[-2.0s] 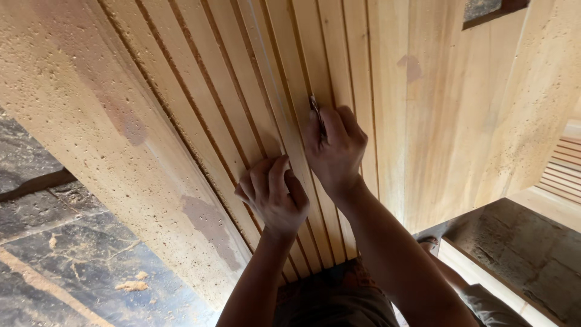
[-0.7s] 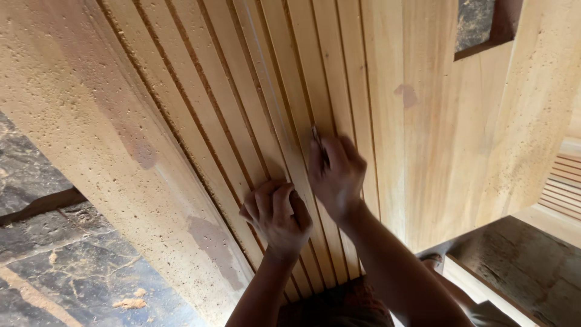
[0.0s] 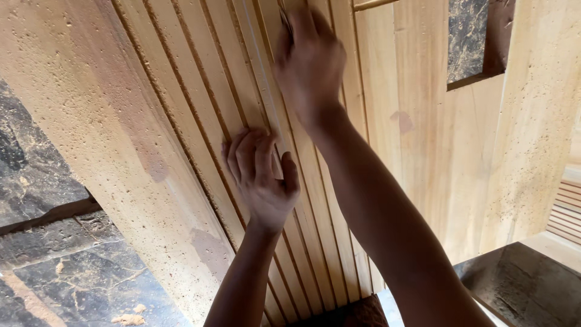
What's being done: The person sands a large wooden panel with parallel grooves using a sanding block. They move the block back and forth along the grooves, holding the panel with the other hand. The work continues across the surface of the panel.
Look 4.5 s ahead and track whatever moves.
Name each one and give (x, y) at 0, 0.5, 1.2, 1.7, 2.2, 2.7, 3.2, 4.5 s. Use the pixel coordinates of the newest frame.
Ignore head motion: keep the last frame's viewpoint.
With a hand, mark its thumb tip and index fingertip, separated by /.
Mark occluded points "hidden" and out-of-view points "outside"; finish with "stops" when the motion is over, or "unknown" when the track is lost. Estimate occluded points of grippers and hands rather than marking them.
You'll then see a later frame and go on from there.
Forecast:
small folded sandpaper piece: (284, 18) (298, 36) (303, 83) (302, 95) (305, 59) (300, 26) outside (307, 41)
left hand: (286, 152)/(276, 135) (286, 146)/(275, 128) (282, 142)/(274, 126) (280, 141)/(274, 124) (272, 144)/(264, 122) (275, 142)/(269, 120) (279, 145)/(273, 124) (276, 161)/(270, 133)
right hand: (292, 27)/(287, 22) (303, 50)/(305, 59) (301, 81)/(303, 84) (298, 85)/(302, 93) (302, 46)/(304, 53) (305, 39)/(304, 50) (304, 16)/(307, 13) (308, 45)/(309, 50)

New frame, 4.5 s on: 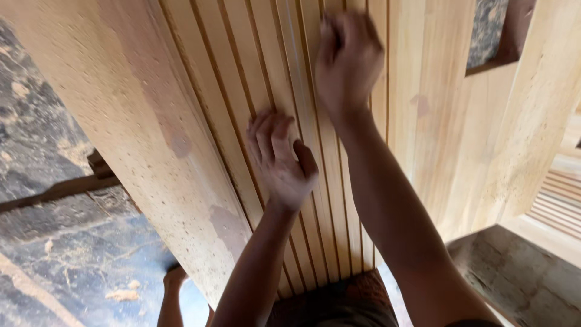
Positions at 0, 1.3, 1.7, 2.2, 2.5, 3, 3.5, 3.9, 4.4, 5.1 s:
small folded sandpaper piece: (329, 22) hidden (361, 210) (350, 268) (346, 281) (340, 260) (340, 254) (332, 246) (339, 266) (338, 258)
left hand: (294, 145)/(290, 116) (303, 155)/(302, 134) (312, 160)/(314, 143) (320, 239)/(301, 221) (312, 223)/(294, 204) (308, 215)/(285, 198) (310, 216)/(287, 200) (307, 223)/(286, 204) (310, 223)/(292, 206) (311, 222)/(292, 204)
right hand: (329, 25)/(331, 31) (323, 26)/(328, 41) (363, 213)/(366, 213) (349, 272)/(353, 273) (347, 277)/(349, 275) (343, 265)/(346, 269) (344, 261)/(347, 266) (337, 252)/(338, 257) (339, 263)/(342, 267) (341, 256)/(338, 263)

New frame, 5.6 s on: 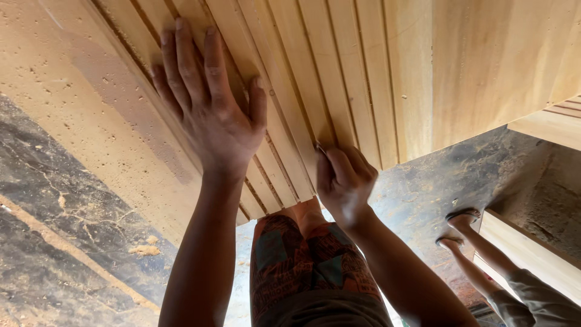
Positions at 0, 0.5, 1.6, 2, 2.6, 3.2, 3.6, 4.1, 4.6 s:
small folded sandpaper piece: (320, 148) (324, 154) (283, 46) (290, 69) (272, 2) (281, 58) outside outside outside
left hand: (250, 75)/(207, 32) (251, 69)/(207, 25) (252, 75)/(209, 32) (252, 74)/(207, 27) (253, 78)/(211, 32) (250, 76)/(206, 27) (251, 71)/(206, 20) (250, 64)/(204, 6) outside
right hand: (322, 144)/(321, 152) (324, 156)/(328, 163) (287, 57)/(288, 58) (288, 69)/(296, 82) (273, 19)/(285, 37) (282, 57)/(294, 79) outside/(282, 9) outside outside

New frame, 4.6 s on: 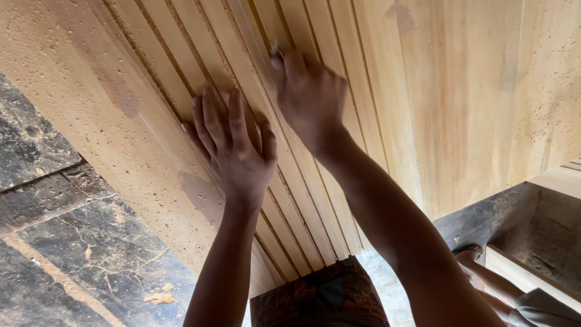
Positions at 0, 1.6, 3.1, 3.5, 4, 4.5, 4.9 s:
small folded sandpaper piece: (276, 52) hidden (287, 90) outside outside (258, 8) outside
right hand: (281, 63)/(288, 70) (262, 2)/outside (280, 79)/(283, 70) outside/(272, 5) outside (268, 33)/(265, 20) outside/(267, 1)

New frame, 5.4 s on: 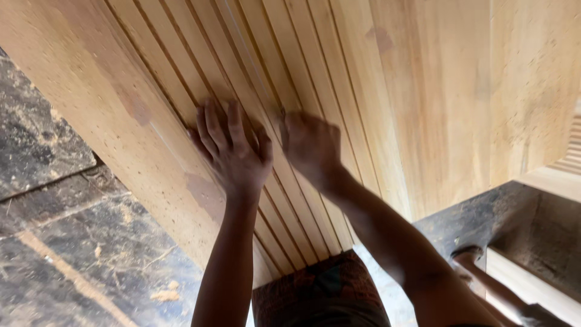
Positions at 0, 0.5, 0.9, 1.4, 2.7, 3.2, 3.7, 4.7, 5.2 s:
small folded sandpaper piece: (282, 115) (312, 159) (342, 175) (322, 173) (293, 123) (329, 193) (318, 181) (377, 234) (386, 222)
left hand: (260, 129)/(231, 102) (271, 134)/(245, 107) (445, 289)/(452, 259) (289, 156)/(275, 129) (287, 165)/(271, 138) (291, 161)/(273, 133) (290, 168)/(273, 141) (300, 174)/(285, 150) (332, 174)/(322, 150)
right hand: (288, 128)/(292, 131) (317, 172)/(323, 182) (337, 177)/(341, 180) (319, 167)/(321, 166) (295, 128)/(298, 129) (332, 202)/(339, 208) (322, 191)/(327, 194) (376, 230)/(380, 243) (386, 220)/(391, 224)

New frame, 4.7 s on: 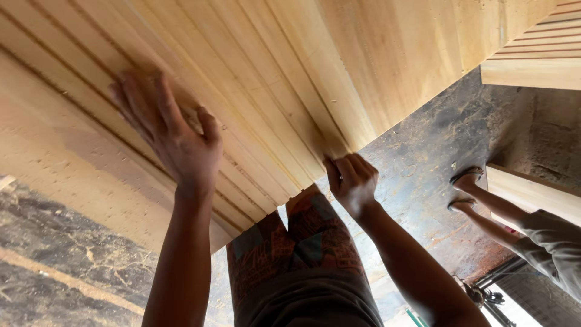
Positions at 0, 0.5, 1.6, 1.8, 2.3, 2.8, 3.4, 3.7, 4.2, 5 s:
small folded sandpaper piece: (329, 160) (330, 141) (316, 112) (309, 98) (310, 102) (315, 101) (302, 75) (264, 23) (273, 51) (334, 126)
left hand: (198, 98)/(156, 65) (245, 93)/(215, 59) (245, 88)/(216, 52) (245, 86)/(215, 51) (247, 88)/(217, 53) (244, 85)/(215, 46) (243, 84)/(216, 46) (244, 86)/(215, 48) (244, 88)/(213, 49) (249, 89)/(221, 55)
right hand: (326, 156)/(334, 170) (329, 139)/(336, 141) (315, 110)/(320, 119) (318, 107)/(320, 117) (308, 93)/(314, 101) (320, 107)/(324, 109) (303, 76)/(308, 79) (271, 37)/(278, 41) (276, 57)/(279, 59) (335, 130)/(333, 128)

